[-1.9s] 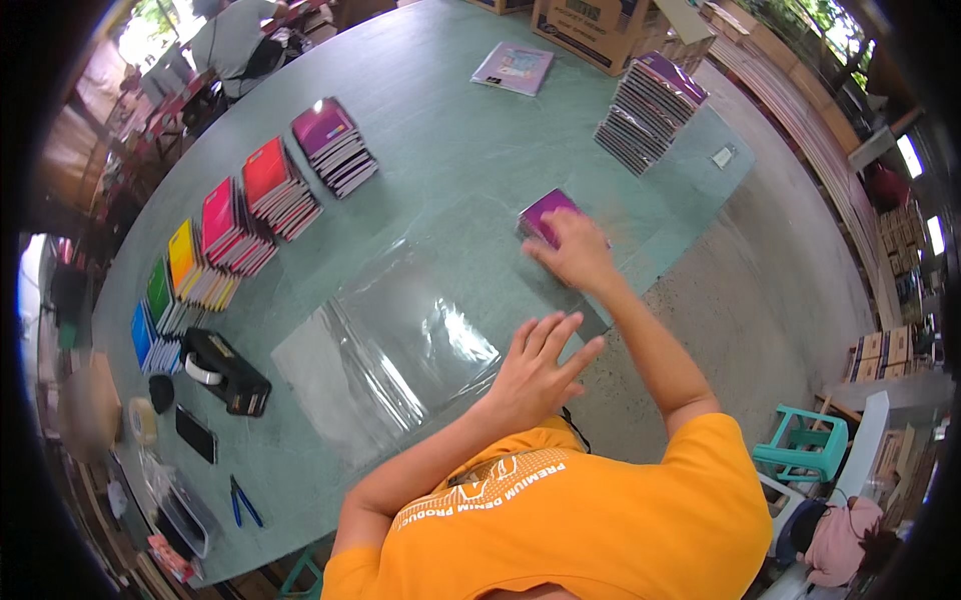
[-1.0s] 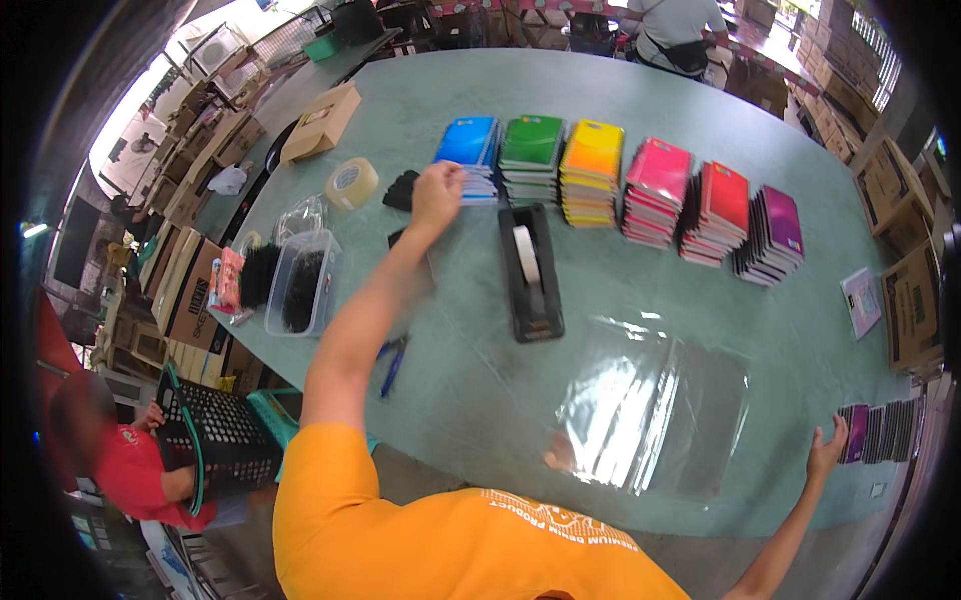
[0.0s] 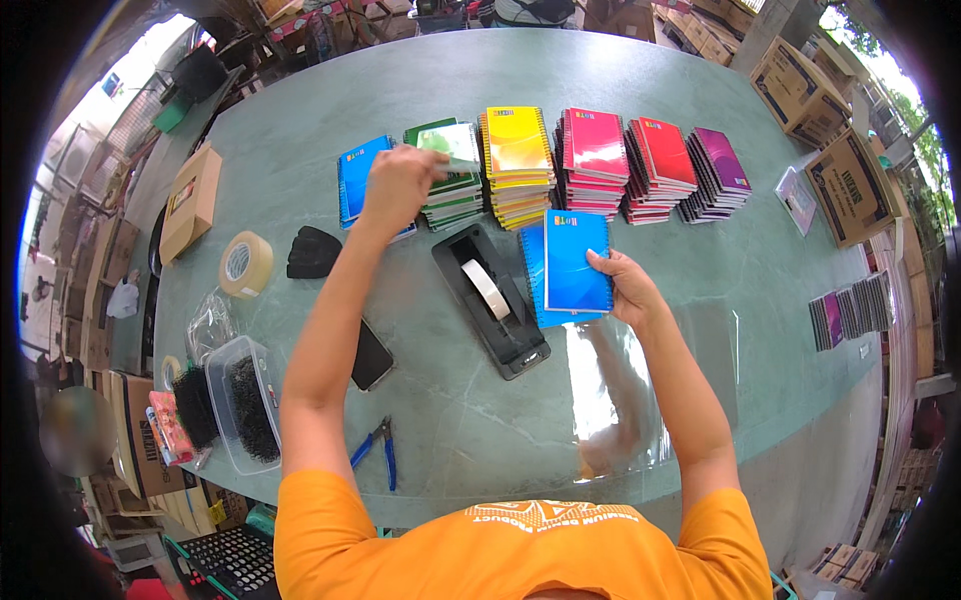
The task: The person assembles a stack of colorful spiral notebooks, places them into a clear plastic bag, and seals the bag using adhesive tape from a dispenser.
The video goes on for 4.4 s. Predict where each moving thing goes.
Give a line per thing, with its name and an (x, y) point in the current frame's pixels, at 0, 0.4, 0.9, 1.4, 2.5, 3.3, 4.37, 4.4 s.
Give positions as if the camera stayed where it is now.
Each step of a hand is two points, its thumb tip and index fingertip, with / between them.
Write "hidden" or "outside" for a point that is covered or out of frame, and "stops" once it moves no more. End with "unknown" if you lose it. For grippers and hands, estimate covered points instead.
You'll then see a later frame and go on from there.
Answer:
bundle of colorful spiral notebooks: (571, 267) (566, 300) (577, 285) (559, 306) (643, 296) (681, 318) (740, 298) (744, 299)
left hand: (432, 177)/(442, 159) (521, 180)/(527, 167) (585, 213)/(570, 178) (555, 268)/(544, 244) (644, 240)/(632, 215) (660, 174)/(659, 165) (733, 230)/(731, 216) (739, 251)/(740, 239)
right hand: (587, 250)/(575, 252) (592, 292)/(570, 290) (618, 276)/(602, 264) (576, 283)/(560, 277) (657, 283)/(640, 277) (693, 307)/(672, 299) (758, 271)/(732, 272) (762, 270)/(735, 271)

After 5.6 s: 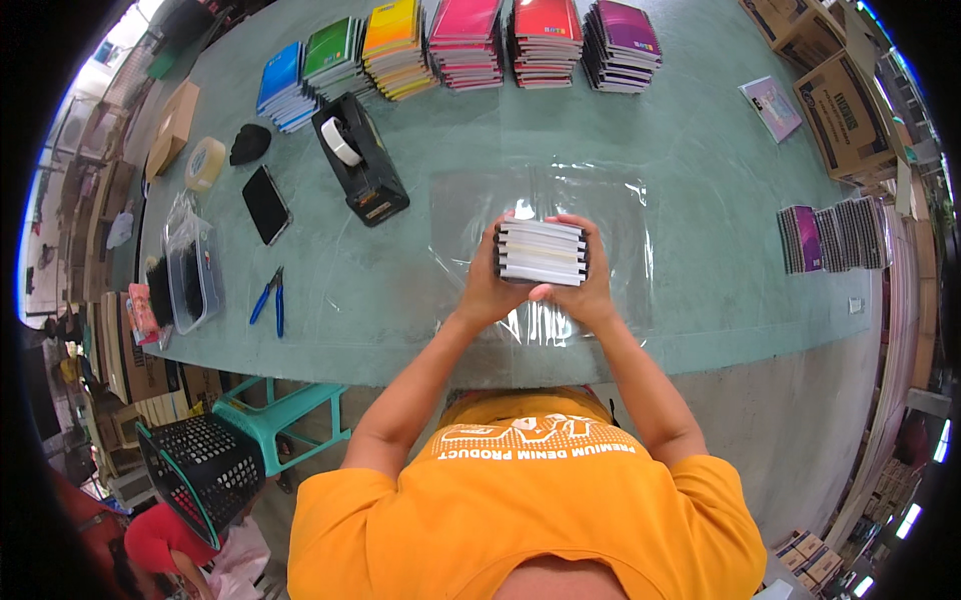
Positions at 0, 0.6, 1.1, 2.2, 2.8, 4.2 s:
bundle of colorful spiral notebooks: (541, 252) (575, 257) (575, 266) (550, 246) (549, 246) (536, 243)
left hand: (549, 295)/(509, 215) (568, 302)/(535, 228) (554, 302)/(543, 246) (489, 241)/(490, 245) (479, 283)/(477, 269) (582, 152)/(588, 112)
right hand: (527, 308)/(566, 214) (552, 302)/(598, 220) (550, 297)/(583, 238) (544, 247)/(577, 255) (618, 272)/(626, 254) (535, 255)/(543, 255)

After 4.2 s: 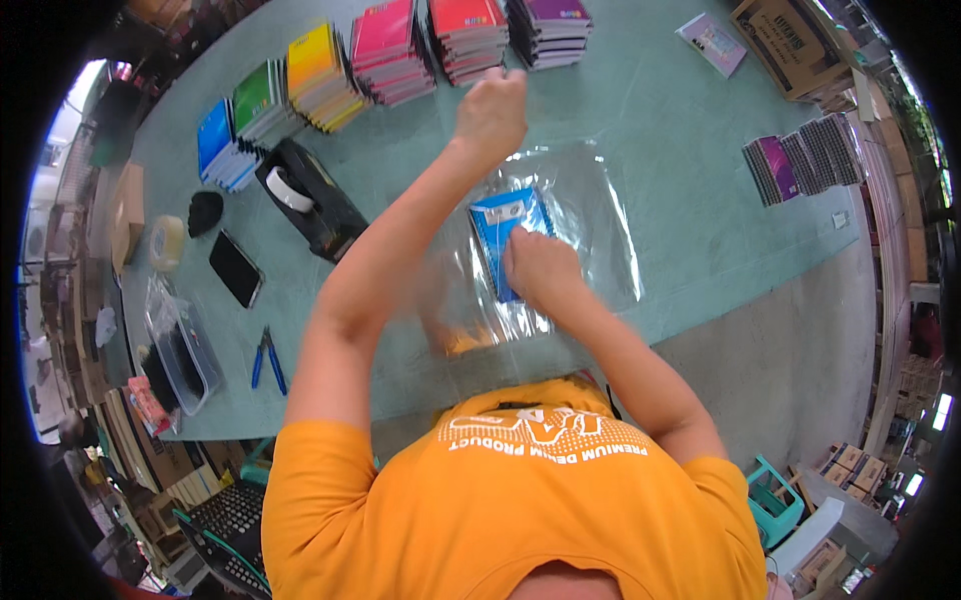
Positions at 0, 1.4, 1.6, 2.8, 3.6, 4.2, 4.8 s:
left hand: (536, 138)/(533, 97) (477, 254)/(445, 217) (482, 257)/(442, 225) (544, 277)/(526, 268) (509, 165)/(502, 147) (329, 219)/(334, 232) (542, 227)/(516, 227)
right hand: (513, 252)/(521, 250) (530, 276)/(519, 245) (532, 271)/(518, 225) (531, 275)/(511, 222) (536, 284)/(535, 261) (540, 249)/(540, 238) (529, 264)/(518, 183)

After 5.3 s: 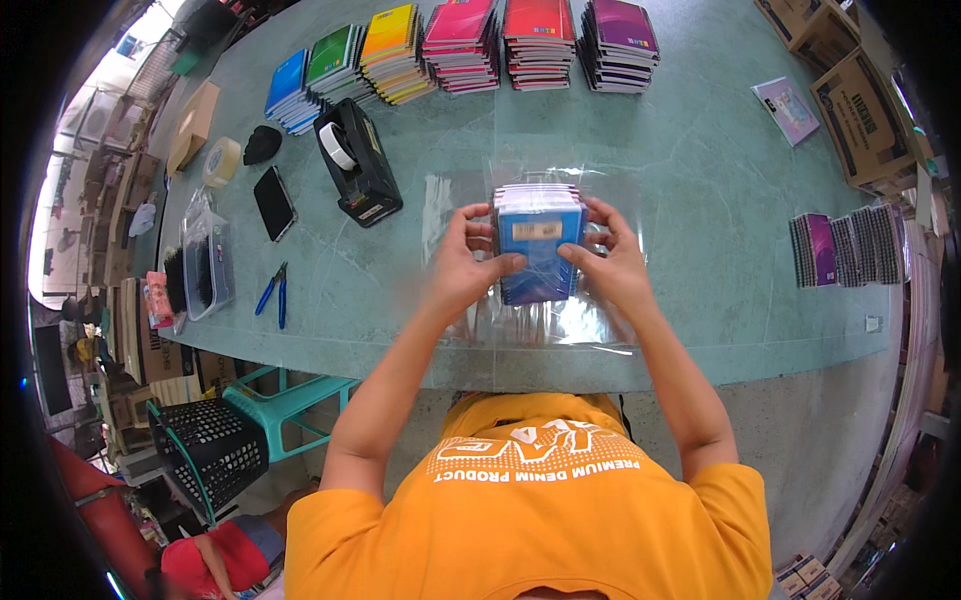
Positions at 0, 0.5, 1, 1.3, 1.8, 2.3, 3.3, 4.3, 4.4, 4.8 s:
left hand: (522, 265)/(488, 212) (477, 272)/(481, 204) (494, 290)/(496, 245) (482, 284)/(498, 249) (501, 277)/(506, 254) (504, 244)/(522, 211) (348, 157)/(351, 174) (474, 266)/(453, 282) (381, 209)/(370, 225) (378, 188)/(382, 203)
right hand: (559, 255)/(585, 203) (562, 289)/(596, 242) (574, 279)/(568, 251) (559, 294)/(550, 263) (547, 282)/(546, 263) (550, 251)/(548, 227) (564, 292)/(536, 265) (541, 294)/(545, 257) (530, 265)/(545, 204) (569, 218)/(554, 206)

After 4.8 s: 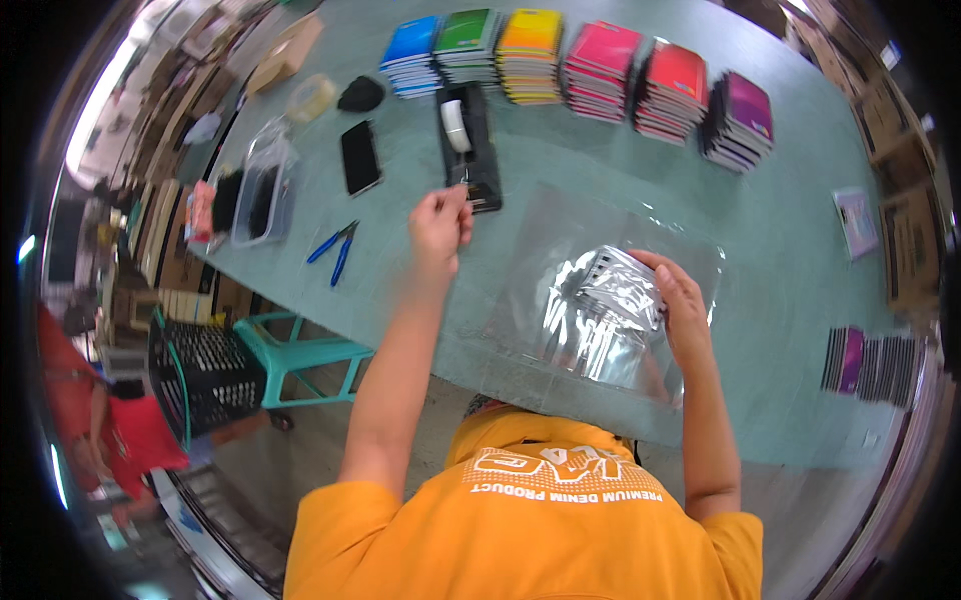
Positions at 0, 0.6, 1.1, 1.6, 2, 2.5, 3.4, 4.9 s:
bundle of colorful spiral notebooks: (622, 289) (605, 290) (572, 274) (607, 267) (612, 271) (612, 271) (611, 276) (601, 268)
clear plastic wrapping bag: (622, 289) (605, 290) (572, 274) (607, 267) (612, 271) (612, 271) (611, 276) (601, 268)
left hand: (461, 188)/(462, 203) (598, 302)/(559, 253) (590, 354)/(600, 327) (598, 244)/(599, 219) (539, 235)/(535, 175) (591, 336)/(609, 261) (592, 269)/(594, 271) (584, 273)/(586, 213)
right hand: (651, 272)/(636, 256) (627, 287)/(610, 262) (588, 300)/(607, 201) (616, 275)/(630, 240) (662, 325)/(700, 236) (613, 328)/(662, 289) (609, 309)/(601, 287) (600, 281)/(615, 260)

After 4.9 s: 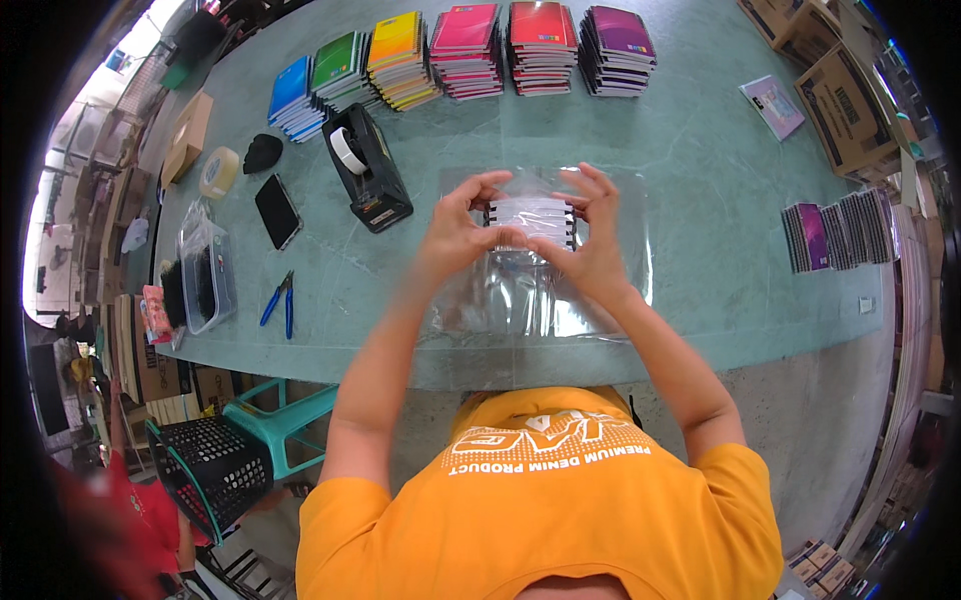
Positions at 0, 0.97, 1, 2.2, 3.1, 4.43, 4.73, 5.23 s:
bundle of colorful spiral notebooks: (529, 223) (508, 239) (522, 236) (517, 243) (828, 223) hidden hidden (489, 79)
clear plastic wrapping bag: (529, 223) (508, 239) (522, 236) (517, 243) (828, 223) hidden hidden (489, 79)
left hand: (519, 236)/(505, 180) (514, 286)/(520, 271) (513, 288)/(518, 272) (522, 259)/(513, 269) (809, 248)/(844, 230) (506, 310)/(529, 310) (442, 271)/(463, 271) (312, 92)/(295, 103)
right hand: (534, 237)/(543, 214) (542, 262)/(514, 229) (547, 263)/(517, 230) (536, 260)/(507, 224) (790, 367)/(779, 355) unknown

